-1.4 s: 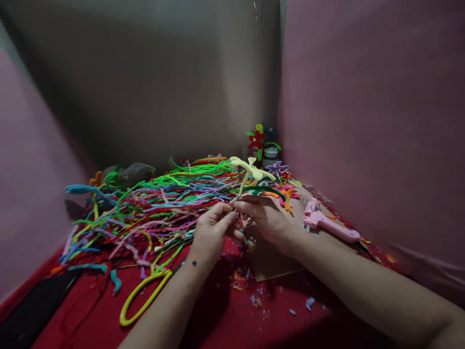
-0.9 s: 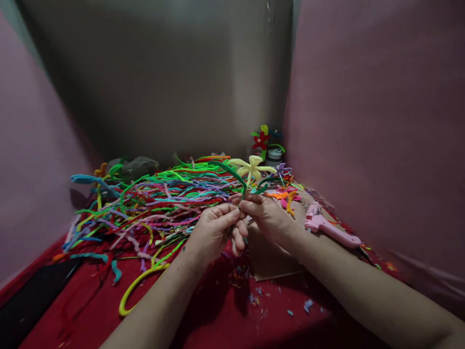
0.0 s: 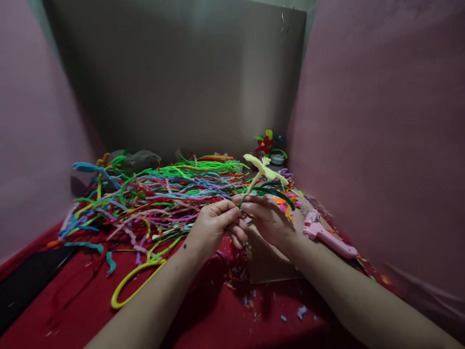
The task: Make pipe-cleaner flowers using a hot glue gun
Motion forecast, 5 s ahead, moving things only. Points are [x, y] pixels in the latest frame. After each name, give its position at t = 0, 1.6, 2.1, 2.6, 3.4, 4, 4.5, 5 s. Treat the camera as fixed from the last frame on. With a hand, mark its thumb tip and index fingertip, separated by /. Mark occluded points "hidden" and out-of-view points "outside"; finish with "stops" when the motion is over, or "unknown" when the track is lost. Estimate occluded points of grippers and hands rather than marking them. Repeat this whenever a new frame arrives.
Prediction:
pale yellow pipe-cleaner flower with green leaf: [262, 173] [260, 172] [258, 171] [261, 171] [250, 188] [266, 218] [266, 214] [266, 212]
scissors with yellow and red handles: [153, 269] [153, 269] [153, 269] [153, 269] [153, 269] [133, 283] [158, 286] [195, 299]
left hand: [242, 209]/[242, 215] [240, 212]/[238, 219] [240, 212]/[243, 221] [242, 211]/[240, 215] [231, 222]/[229, 235] [188, 240]/[189, 239] [149, 297]/[157, 282] [201, 325]/[201, 314]
right hand: [243, 206]/[239, 201] [240, 205]/[235, 211] [240, 207]/[231, 203] unknown

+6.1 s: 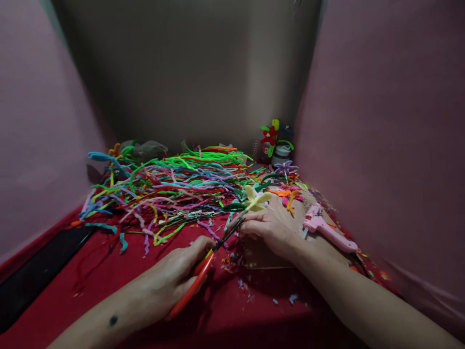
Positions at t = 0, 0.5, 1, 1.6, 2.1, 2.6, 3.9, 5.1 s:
pale yellow pipe-cleaner flower with green leaf: [255, 202] [244, 200] [245, 204] [247, 205] [247, 206] [247, 201] [260, 176] [264, 166]
scissors with yellow and red handles: [201, 265] [205, 259] [172, 252] [169, 250] stops
yellow and white tape roll: hidden hidden hidden [251, 232] [250, 236] [249, 228] [270, 240] [270, 240]
right hand: [241, 229]/[245, 240] [241, 223]/[236, 230] [240, 225]/[230, 228] [244, 230]/[238, 232] [245, 235]/[237, 240] [239, 242]/[233, 210] [253, 204]/[249, 213] [253, 192]/[257, 199]

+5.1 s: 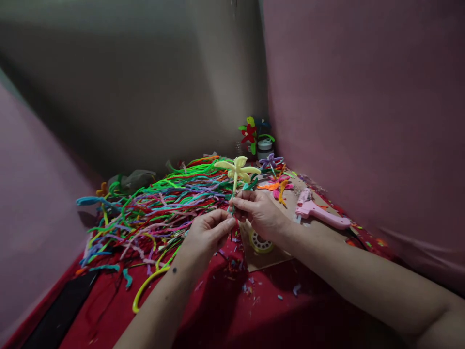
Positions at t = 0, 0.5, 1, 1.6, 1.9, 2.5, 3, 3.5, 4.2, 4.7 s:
pale yellow pipe-cleaner flower with green leaf: [237, 172] [242, 168] [231, 176] [232, 177] [227, 182] [232, 182] [238, 180] [230, 178] [217, 194] [222, 195]
left hand: [236, 220]/[232, 229] [225, 290]/[207, 312] [231, 219]/[230, 229] [230, 223]/[231, 218] [228, 224]/[235, 225] [229, 224]/[230, 217] [248, 253]/[262, 225] [219, 207]/[215, 199] [219, 212]/[222, 207] [206, 212]/[214, 202]
right hand: [230, 200]/[238, 205] [234, 196]/[239, 201] [228, 210]/[232, 212] [228, 209]/[237, 215] [227, 215]/[236, 219] [227, 214]/[232, 219] [229, 212]/[238, 214] [227, 211]/[227, 218] [220, 228]/[228, 232] [225, 224]/[226, 229]

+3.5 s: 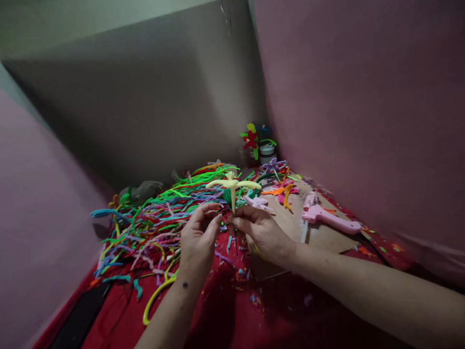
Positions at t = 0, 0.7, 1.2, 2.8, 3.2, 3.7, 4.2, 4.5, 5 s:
pale yellow pipe-cleaner flower with green leaf: [232, 186] [221, 202] [227, 203] [241, 195] [240, 199] [241, 201] [238, 206] [231, 219] [228, 228]
left hand: [223, 215]/[220, 207] [224, 220]/[227, 215] [211, 220]/[219, 210] [235, 234]/[239, 238] [238, 240]/[245, 240] [238, 238]/[244, 238] [232, 232]/[232, 223] [202, 216]/[199, 202] [226, 223]/[230, 227]
right hand: [231, 219]/[232, 226] [225, 237]/[233, 240] [230, 232]/[231, 237] [235, 208]/[237, 212] [235, 208]/[228, 210] [235, 211]/[236, 218] [232, 215]/[226, 221] [229, 228]/[220, 233] [231, 233]/[232, 248]

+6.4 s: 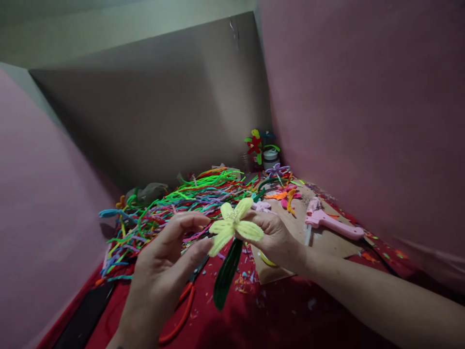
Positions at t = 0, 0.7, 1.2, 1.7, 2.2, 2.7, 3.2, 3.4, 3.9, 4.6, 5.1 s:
pale yellow pipe-cleaner flower with green leaf: [234, 226] [237, 224] [237, 223] [236, 222] [234, 230] [235, 228] [236, 224] [236, 225] [238, 217] [222, 178] [257, 160]
left hand: [210, 236]/[208, 223] [228, 255]/[245, 239] [208, 248]/[216, 231] [211, 225]/[220, 232] [223, 235]/[230, 234] [238, 239]/[238, 229] [224, 230]/[231, 226] [220, 234]/[223, 226] [225, 239]/[226, 230] [244, 228]/[242, 236] [273, 185]/[269, 190]
right hand: [235, 234]/[230, 238] [235, 236]/[230, 239] [236, 235]/[230, 233] [234, 236]/[233, 236] [234, 238]/[232, 242] [235, 242]/[225, 238] [236, 235]/[229, 236] [236, 234]/[234, 240] [237, 227]/[240, 236] [251, 203]/[244, 213] [258, 245]/[278, 255]

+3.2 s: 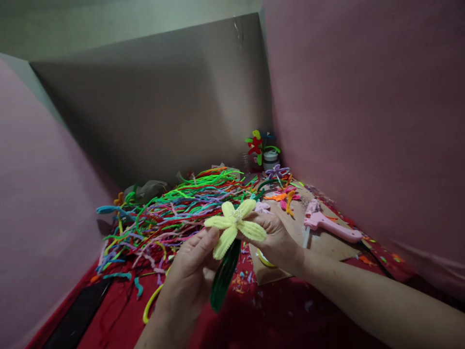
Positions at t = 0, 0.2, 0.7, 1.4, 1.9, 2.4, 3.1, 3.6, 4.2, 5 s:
pale yellow pipe-cleaner flower with green leaf: [235, 224] [235, 225] [237, 216] [222, 177] [257, 161] [258, 167] [259, 175] stops
lilac pipe-cleaner petal: [262, 206] [262, 206] [262, 206] [262, 206] [262, 206] [262, 206] [262, 206] [262, 206] [261, 205] [251, 190]
left hand: [223, 229]/[230, 225] [219, 233]/[222, 225] [224, 238]/[224, 229] [243, 228]/[241, 236] [273, 186]/[269, 191] unknown
right hand: [235, 235]/[228, 235] [235, 234]/[232, 239] [236, 226]/[239, 235] [251, 204]/[243, 213] [257, 246]/[276, 256] [252, 248]/[267, 259] [241, 278]/[261, 282] [230, 289]/[251, 288] [272, 177]/[270, 182] [258, 190]/[256, 196]

